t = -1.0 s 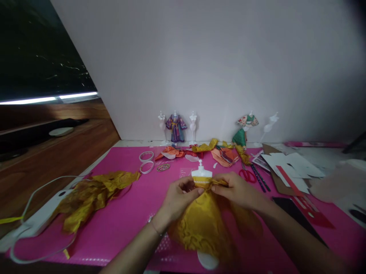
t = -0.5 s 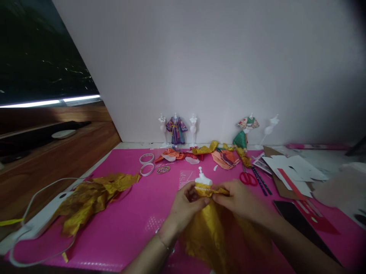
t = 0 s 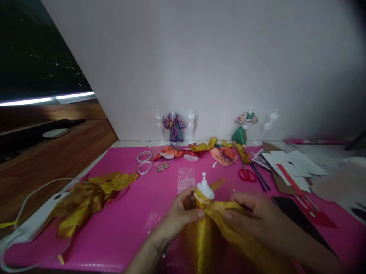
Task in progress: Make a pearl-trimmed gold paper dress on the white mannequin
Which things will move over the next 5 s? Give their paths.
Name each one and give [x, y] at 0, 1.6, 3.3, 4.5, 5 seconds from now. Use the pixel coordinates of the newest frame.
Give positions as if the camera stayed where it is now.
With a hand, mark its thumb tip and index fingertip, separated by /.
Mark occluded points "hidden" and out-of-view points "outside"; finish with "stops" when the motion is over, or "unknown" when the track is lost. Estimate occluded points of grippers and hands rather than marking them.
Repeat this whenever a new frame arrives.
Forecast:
white mannequin with pearl-trimmed gold paper dress: [204, 213] [211, 227] [205, 237] hidden hidden
left hand: [207, 215]/[207, 193] [210, 227]/[218, 200] unknown
right hand: [222, 210]/[237, 221] [229, 235]/[226, 229] [223, 225]/[222, 232] unknown

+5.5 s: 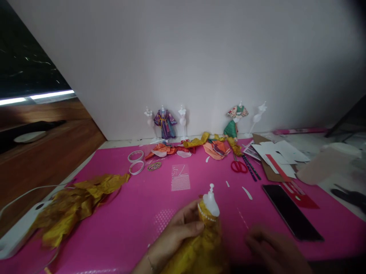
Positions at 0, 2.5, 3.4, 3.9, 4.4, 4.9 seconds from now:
white mannequin with pearl-trimmed gold paper dress: [207, 227] [200, 227] [208, 204] [199, 195] [197, 210] [195, 218]
left hand: [207, 226]/[216, 204] [202, 226]/[210, 201] [213, 201]/[212, 174] [200, 193]/[204, 174] [195, 210]/[205, 191] [194, 215]/[201, 192]

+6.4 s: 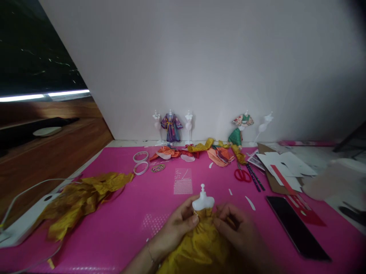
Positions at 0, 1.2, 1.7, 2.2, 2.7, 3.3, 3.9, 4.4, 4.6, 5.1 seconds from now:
white mannequin with pearl-trimmed gold paper dress: [204, 224] [205, 242] [202, 251] [204, 248] [205, 237] [212, 236] [209, 221] [200, 215] [200, 216] [202, 221]
left hand: [199, 218]/[203, 196] [206, 242]/[217, 215] [197, 247]/[219, 222] [198, 247]/[218, 222] [201, 236]/[218, 213] [204, 233]/[224, 213] [207, 219]/[213, 204] [201, 214]/[203, 198] [202, 215]/[204, 201] [205, 217]/[206, 205]
right hand: [213, 220]/[224, 228] [228, 236]/[233, 245] [222, 252]/[218, 255] [219, 254]/[234, 266] [219, 229]/[226, 238] [228, 224]/[231, 231] [222, 211]/[220, 216] [225, 206]/[219, 208] [217, 220]/[210, 213] [214, 217]/[216, 230]

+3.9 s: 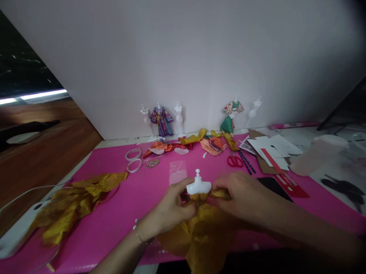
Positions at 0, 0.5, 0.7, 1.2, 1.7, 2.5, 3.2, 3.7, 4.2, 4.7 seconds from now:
white mannequin with pearl-trimmed gold paper dress: [200, 208] [192, 203] [192, 204] [195, 208] [191, 215] [180, 222] [188, 229] [190, 206] [190, 198] [190, 195]
left hand: [198, 206]/[204, 191] [193, 202]/[194, 187] [194, 203]/[195, 190] [197, 205]/[198, 193] [191, 216]/[197, 196] [173, 222]/[187, 204] [173, 224]/[191, 214] [184, 199]/[196, 185] [187, 190]/[191, 181] [187, 186]/[191, 177]
right hand: [213, 197]/[211, 201] [215, 192]/[209, 194] [209, 206]/[202, 200] [206, 203]/[208, 214] [207, 213]/[208, 219] [207, 218]/[196, 216] [214, 207]/[211, 215] [224, 199]/[224, 210] [217, 188]/[224, 198] [215, 193]/[221, 204]

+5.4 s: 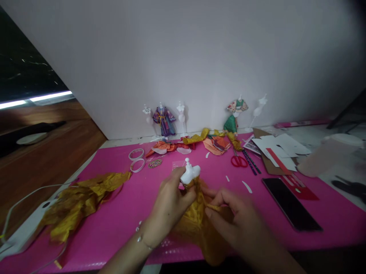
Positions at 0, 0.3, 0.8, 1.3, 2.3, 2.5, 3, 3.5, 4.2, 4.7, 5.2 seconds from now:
white mannequin with pearl-trimmed gold paper dress: [194, 197] [195, 198] [196, 198] [191, 198] [190, 199] [193, 200] [200, 206] [204, 215] [204, 215] [203, 211] [204, 209]
left hand: [189, 188]/[193, 176] [191, 187]/[195, 177] [194, 185]/[195, 174] [191, 188]/[192, 176] [191, 189]/[192, 178] [194, 191]/[196, 182] [201, 199]/[202, 189] [207, 210]/[208, 199] [208, 207]/[208, 197] [206, 198]/[205, 188] [207, 196]/[207, 187]
right hand: [211, 209]/[212, 217] [207, 214]/[205, 220] [198, 234]/[197, 227] [204, 236]/[202, 225] [228, 210]/[231, 210] [227, 214]/[227, 201] [216, 222]/[207, 205] [210, 213]/[208, 200] [207, 213]/[207, 201] [207, 207]/[207, 199] [205, 205]/[206, 196]

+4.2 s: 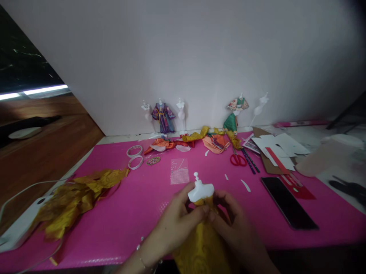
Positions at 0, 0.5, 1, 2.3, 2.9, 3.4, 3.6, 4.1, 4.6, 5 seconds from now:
white mannequin with pearl-trimmed gold paper dress: [203, 215] [202, 210] [203, 209] [198, 195] [209, 186] [214, 184] [213, 184] [215, 184] [206, 193] [204, 193]
left hand: [207, 206]/[207, 196] [205, 198]/[204, 187] [206, 195]/[206, 186] [201, 181]/[200, 171] [204, 182]/[204, 162] [206, 176]/[206, 163] [210, 177]/[213, 170] [219, 180]/[211, 160] [221, 181]/[207, 174] [216, 177]/[208, 171]
right hand: [206, 213]/[206, 200] [206, 207]/[206, 198] [204, 205]/[205, 195] [213, 193]/[213, 181] [210, 185]/[208, 174] [216, 178]/[213, 172] [216, 179]/[212, 169] [216, 180]/[213, 174] [207, 191]/[205, 187] [207, 191]/[206, 190]

